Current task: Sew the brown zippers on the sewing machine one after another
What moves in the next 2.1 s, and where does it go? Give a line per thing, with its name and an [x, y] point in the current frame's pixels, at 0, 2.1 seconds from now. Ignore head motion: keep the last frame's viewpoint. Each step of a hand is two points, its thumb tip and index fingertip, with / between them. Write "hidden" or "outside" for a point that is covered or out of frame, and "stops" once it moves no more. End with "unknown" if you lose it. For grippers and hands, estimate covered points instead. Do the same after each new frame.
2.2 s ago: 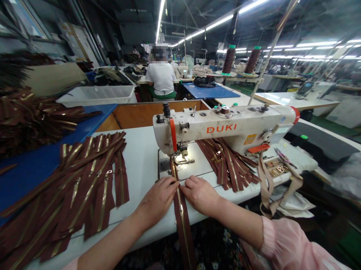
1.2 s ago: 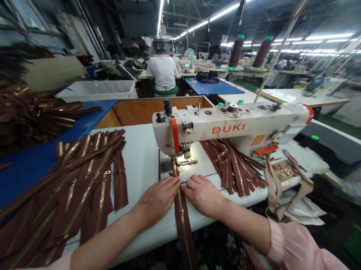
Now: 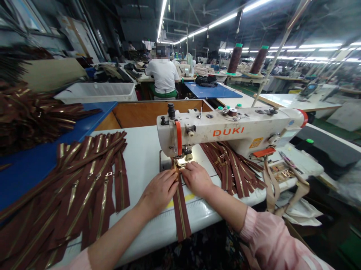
brown zipper with gold teeth: [179, 197] [234, 163]
left hand: [178, 182]/[180, 174] [157, 199]/[161, 186]
right hand: [182, 174]/[183, 176] [236, 156]/[235, 153]

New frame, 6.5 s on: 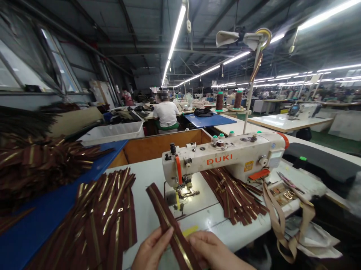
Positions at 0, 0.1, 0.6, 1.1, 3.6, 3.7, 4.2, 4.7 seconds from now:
brown zipper with gold teeth: [172, 229] [166, 229] [173, 213] [176, 214] [179, 211] [179, 211] [183, 210] [183, 211]
right hand: [189, 242]/[185, 259] [184, 246]/[181, 262] [182, 218]/[182, 221] [183, 215]/[179, 215] [176, 189]/[176, 189] [177, 189]/[176, 189] stops

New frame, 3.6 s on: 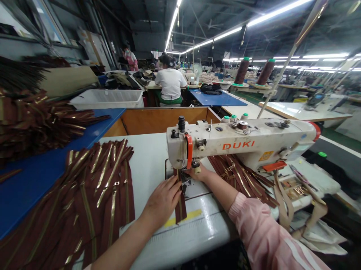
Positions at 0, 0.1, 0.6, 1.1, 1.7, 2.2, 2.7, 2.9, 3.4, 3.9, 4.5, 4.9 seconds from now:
left hand: [179, 190]/[182, 183] [179, 191]/[182, 183] [183, 191]/[185, 182] [183, 189]/[186, 180] [185, 206]/[186, 192] [185, 220]/[191, 209] [183, 225]/[192, 213] [183, 227]/[191, 215] [185, 221]/[193, 213] [184, 223]/[193, 213] stops
right hand: [178, 169]/[177, 168] [178, 169]/[177, 168] [182, 169]/[180, 168] [181, 168]/[178, 166] [189, 169]/[186, 171] [196, 212]/[189, 212] [193, 215]/[188, 216] [193, 216]/[188, 213] [195, 221]/[189, 215] [189, 193]/[185, 190] [187, 196]/[186, 195] [186, 199]/[184, 193]

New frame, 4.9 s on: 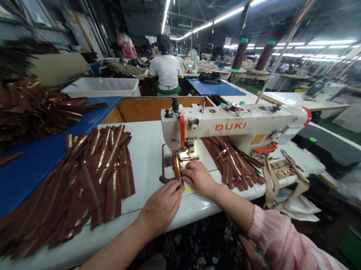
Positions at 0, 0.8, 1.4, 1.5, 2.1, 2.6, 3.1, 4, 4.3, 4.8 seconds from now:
brown zipper with gold teeth: [177, 170] [177, 170] [177, 165] [177, 164] [176, 157] [175, 154] [173, 154] [166, 167] [161, 161] [158, 186]
left hand: [179, 197]/[187, 188] [179, 197]/[186, 189] [180, 187]/[185, 181] [179, 183]/[184, 177] [178, 173]/[180, 165] [177, 166]/[178, 161] [174, 167]/[177, 162] [167, 184]/[173, 183] [179, 180]/[179, 185] unknown
right hand: [181, 178]/[179, 174] [181, 178]/[179, 170] [181, 171]/[179, 167] [180, 169]/[180, 167] [180, 165]/[180, 167] [182, 165]/[182, 168] [181, 165]/[182, 168] [188, 187]/[182, 186] [185, 179]/[187, 188] [176, 168]/[181, 175]

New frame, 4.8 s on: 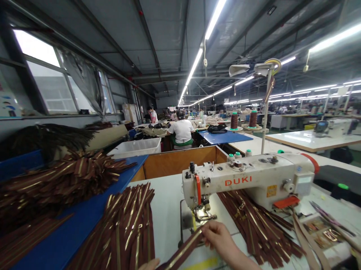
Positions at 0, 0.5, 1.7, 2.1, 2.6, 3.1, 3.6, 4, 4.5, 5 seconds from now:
brown zipper with gold teeth: [182, 254] [180, 252] outside outside outside outside outside outside outside outside
right hand: [198, 229]/[204, 238] [197, 232]/[199, 238] [203, 229]/[202, 232] [204, 229]/[203, 233] [203, 229]/[203, 231] [204, 229]/[202, 231] [204, 225]/[201, 228] [202, 224]/[201, 227] [206, 221]/[202, 219] [205, 235]/[202, 237]

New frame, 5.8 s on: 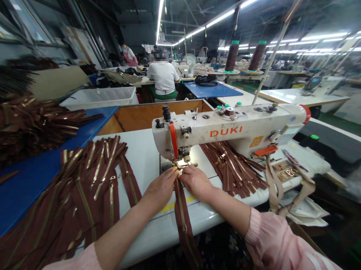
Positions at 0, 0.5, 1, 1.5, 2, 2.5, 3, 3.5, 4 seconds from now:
left hand: [172, 180]/[179, 171] [171, 185]/[180, 176] [171, 180]/[179, 171] [171, 179]/[179, 171] [171, 180]/[178, 172] [170, 184]/[179, 176] [181, 221]/[193, 204] [184, 212]/[194, 202] [185, 213]/[194, 214]
right hand: [179, 180]/[181, 181] [179, 184]/[181, 188] [179, 181]/[181, 183] [179, 179]/[180, 182] [179, 179]/[180, 181] [182, 180]/[180, 181] [188, 194]/[184, 199] [188, 195]/[184, 200] [187, 200]/[185, 200]

